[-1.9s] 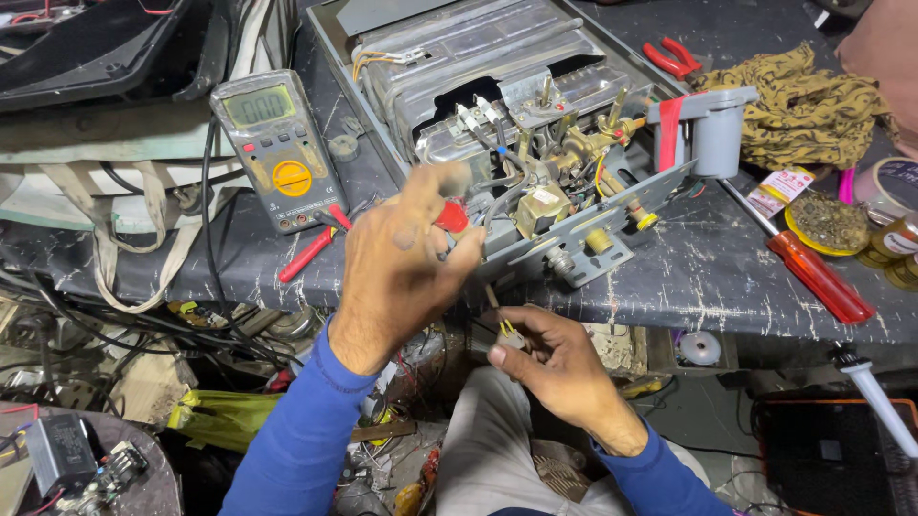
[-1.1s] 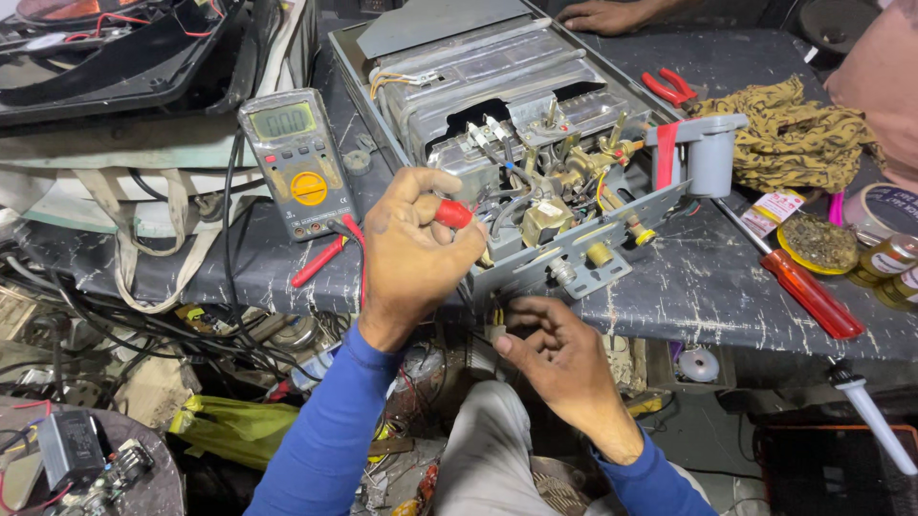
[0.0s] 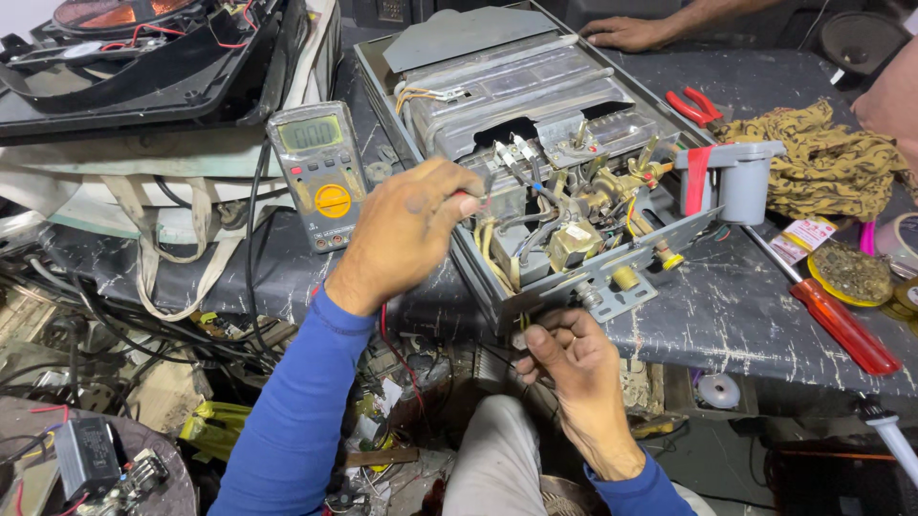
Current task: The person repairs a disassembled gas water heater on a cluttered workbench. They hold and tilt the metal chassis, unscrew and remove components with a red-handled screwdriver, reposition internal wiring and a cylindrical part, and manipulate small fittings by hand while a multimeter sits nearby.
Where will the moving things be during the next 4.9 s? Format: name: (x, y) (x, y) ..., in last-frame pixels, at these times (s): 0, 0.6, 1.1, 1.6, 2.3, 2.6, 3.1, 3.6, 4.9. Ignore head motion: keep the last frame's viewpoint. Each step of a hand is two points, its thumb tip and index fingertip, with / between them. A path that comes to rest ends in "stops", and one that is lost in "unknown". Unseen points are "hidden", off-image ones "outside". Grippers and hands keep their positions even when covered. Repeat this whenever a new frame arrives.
sleeved yellow wire with white connector: (522, 328) (525, 325) (529, 336) (529, 336) (528, 326) (533, 328) (545, 322) (537, 372) (524, 431)
left hand: (471, 207)/(475, 193) (474, 219)/(475, 208) (500, 262)/(499, 204) (509, 249)/(515, 223) (444, 216)/(480, 163) (475, 248)/(537, 214) (469, 238)/(501, 218) (484, 304)/(494, 288) (515, 351)/(510, 337)
right hand: (531, 336)/(534, 324) (510, 348)/(534, 328) (534, 352)/(535, 329) (528, 353)/(533, 330) (529, 356)/(530, 323) (545, 359)/(539, 328) (572, 348)/(558, 320) (537, 398)/(554, 399) (547, 341)/(545, 339)

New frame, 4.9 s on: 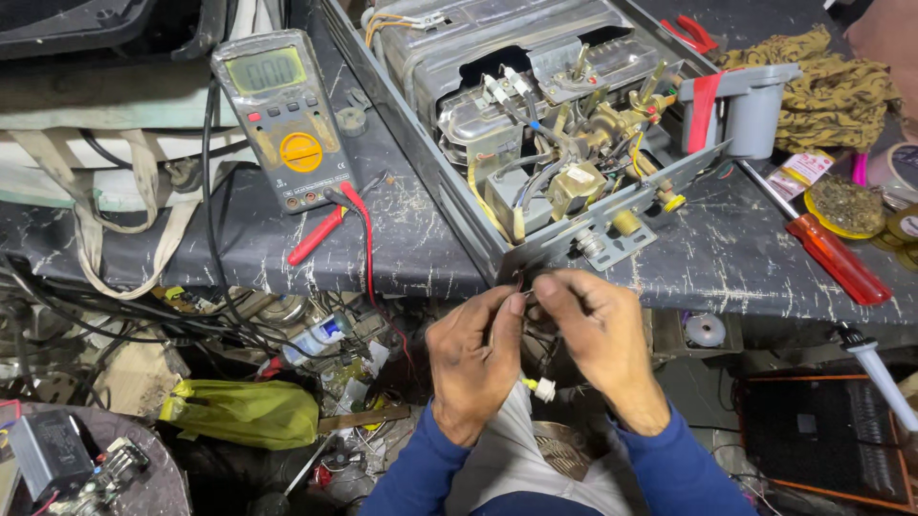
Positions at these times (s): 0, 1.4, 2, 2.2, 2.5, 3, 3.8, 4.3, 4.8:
red-handled screwdriver: (808, 231) (808, 231) (808, 231) (808, 231) (808, 231) (803, 228) (846, 266) (712, 369) (684, 283)
sleeved yellow wire with white connector: (534, 381) (803, 88) stops
left hand: (516, 301)/(511, 287) (477, 228)/(475, 202) (499, 284)/(500, 207) (475, 261)/(478, 205) (468, 249)/(469, 187) (462, 248)/(468, 186) (477, 264)/(476, 179) (500, 279)/(470, 174) (526, 276)/(486, 185)
right hand: (545, 290)/(542, 288) (800, 158)/(817, 115) (679, 236)/(699, 228) (701, 229)/(718, 225) (727, 232)/(738, 234) (795, 266)/(809, 257) (864, 294)/(885, 293) (679, 383)/(669, 400) (648, 291)/(612, 253)

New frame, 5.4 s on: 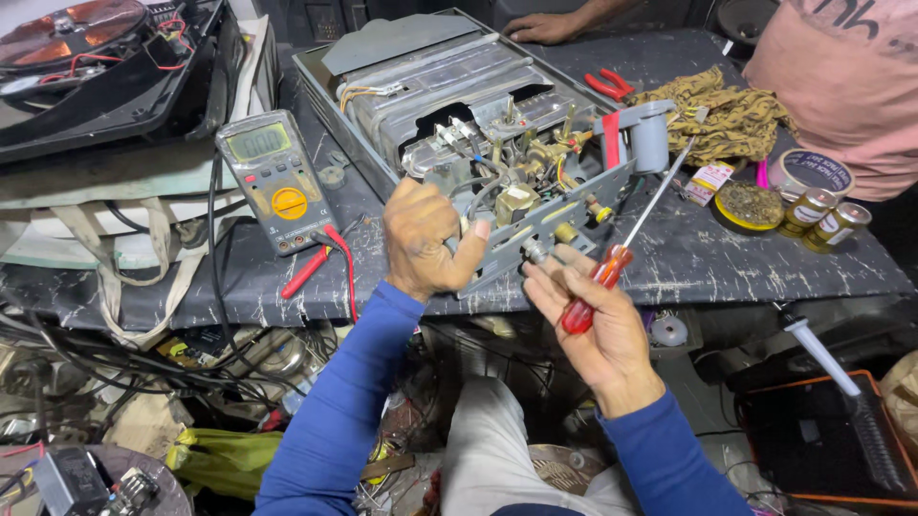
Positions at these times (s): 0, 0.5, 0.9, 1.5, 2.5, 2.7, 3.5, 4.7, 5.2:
open gray gas water heater chassis: (466, 132) (470, 59) (538, 1) (524, 11) (473, 143) stops
red-handled screwdriver: (618, 258) (797, 151) (879, 92) (840, 152) (677, 224) (669, 282) (540, 476) (592, 475) (594, 458)
left hand: (487, 223)/(442, 244) outside/(574, 4) outside outside (482, 203)/(461, 229) (475, 233)/(470, 238) (199, 375)/(219, 353) (500, 481)/(499, 462) (543, 484)/(540, 473)
right hand: (575, 272)/(561, 249) (713, 183)/(679, 163) (796, 128)/(765, 125) (765, 185)/(736, 163) (633, 241)/(625, 226) (633, 308)/(633, 284) (545, 485)/(530, 467) (612, 467)/(613, 466) (584, 432)/(592, 454)

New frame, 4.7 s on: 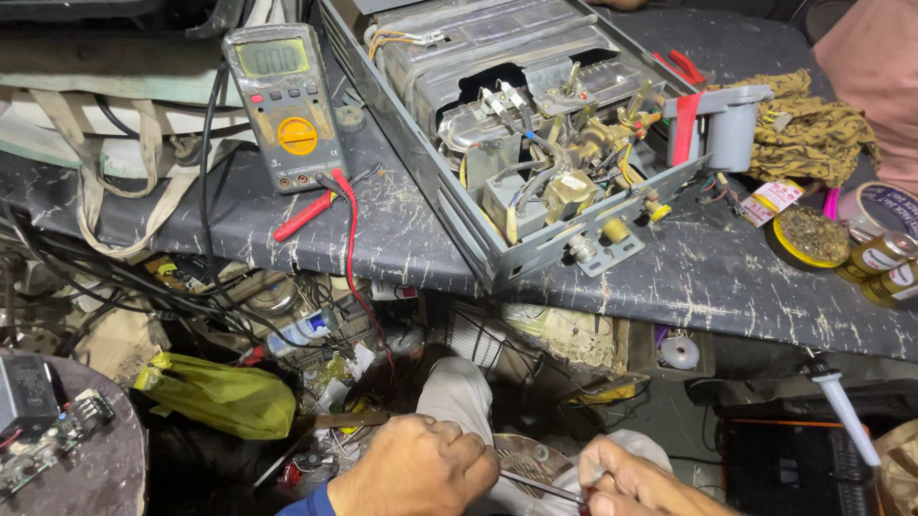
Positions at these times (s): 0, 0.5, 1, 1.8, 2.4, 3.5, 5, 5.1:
red-handled screwdriver: (567, 494) (572, 476) (908, 346) (823, 320) (640, 136) (620, 179) (609, 219) (604, 193)
left hand: (468, 481)/(471, 461) (513, 489)/(511, 477) (461, 159)/(450, 128) (495, 200)/(527, 174) (509, 214)/(509, 213) (490, 200)/(524, 133) (484, 188)/(514, 91) (482, 188)/(516, 88)
right hand: (589, 488)/(589, 484) (567, 445)/(570, 468) (885, 336)/(832, 327) outside (723, 98)/(756, 61) (713, 125)/(743, 132) (671, 260)/(739, 214) (659, 221)/(732, 170)

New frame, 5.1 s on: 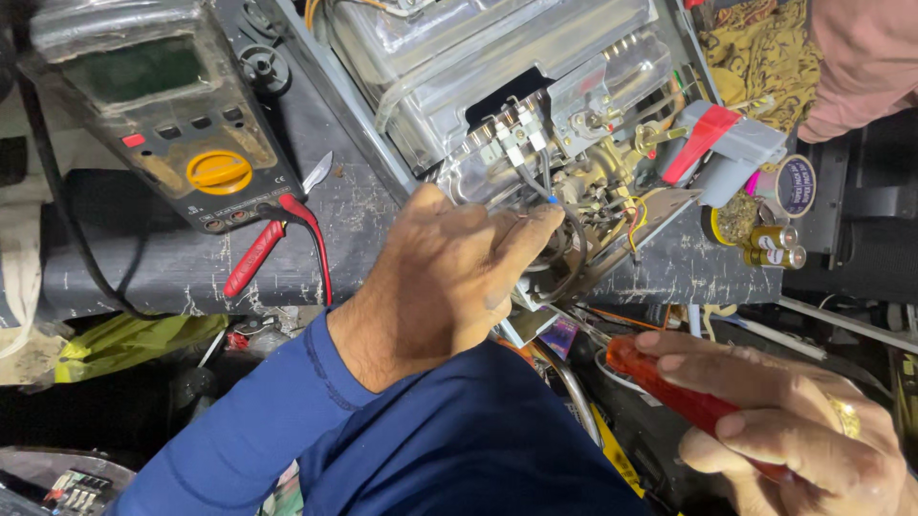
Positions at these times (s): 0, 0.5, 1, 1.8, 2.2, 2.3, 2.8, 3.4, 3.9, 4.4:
red-handled screwdriver: (625, 355) (618, 326) (673, 308) (641, 329) (622, 322) (621, 323) (624, 320) (609, 320) stops
left hand: (500, 290)/(553, 203) (504, 286)/(554, 199) (537, 283)/(549, 207) (545, 277)/(567, 178) (544, 275)/(569, 177) (544, 275)/(570, 177) (546, 277)/(570, 176) (549, 278)/(570, 183) (542, 275)/(567, 188) (542, 292)/(549, 214)
right hand: (674, 438)/(736, 423) (675, 382)/(733, 354) (780, 356)/(818, 311) (705, 375)/(782, 354) (666, 372)/(727, 351) (665, 371)/(730, 349) (663, 354)/(725, 337) (644, 369)/(718, 341) (797, 406)/(718, 403) (730, 419)/(715, 350)

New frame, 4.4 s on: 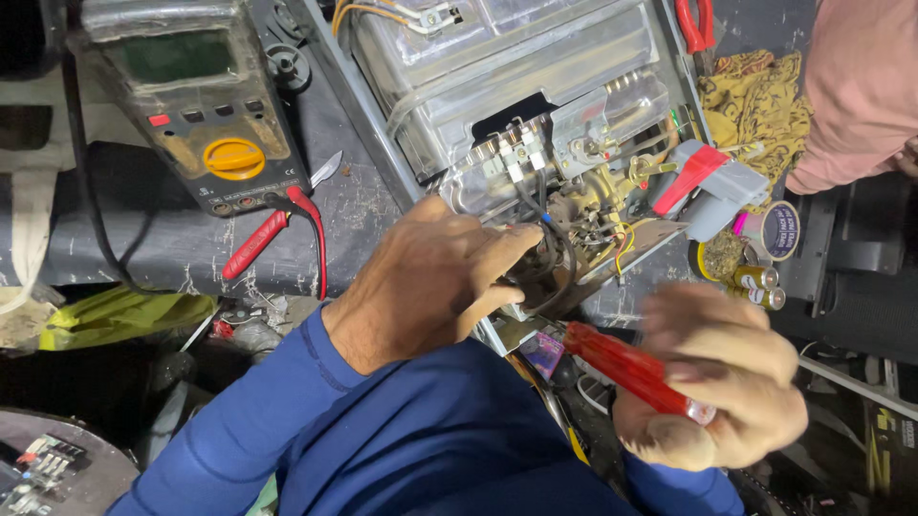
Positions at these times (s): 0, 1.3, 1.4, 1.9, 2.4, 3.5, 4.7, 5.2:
red-handled screwdriver: (582, 340) (608, 349) (599, 354) (586, 350) (587, 360) (588, 362) (535, 353) (528, 358)
left hand: (524, 307)/(537, 233) (592, 367)/(592, 330) (598, 373)/(586, 325) (587, 393)/(589, 323) (567, 376)/(571, 332) (560, 390)/(582, 318) (510, 350)/(532, 280) (489, 269)/(494, 223)
right hand: (682, 440)/(677, 375) (666, 379)/(700, 369) (661, 387)/(698, 372) (650, 403)/(677, 383) (647, 436)/(656, 401) (602, 418)/(629, 395) (504, 340)/(551, 313) (495, 344)/(543, 328)

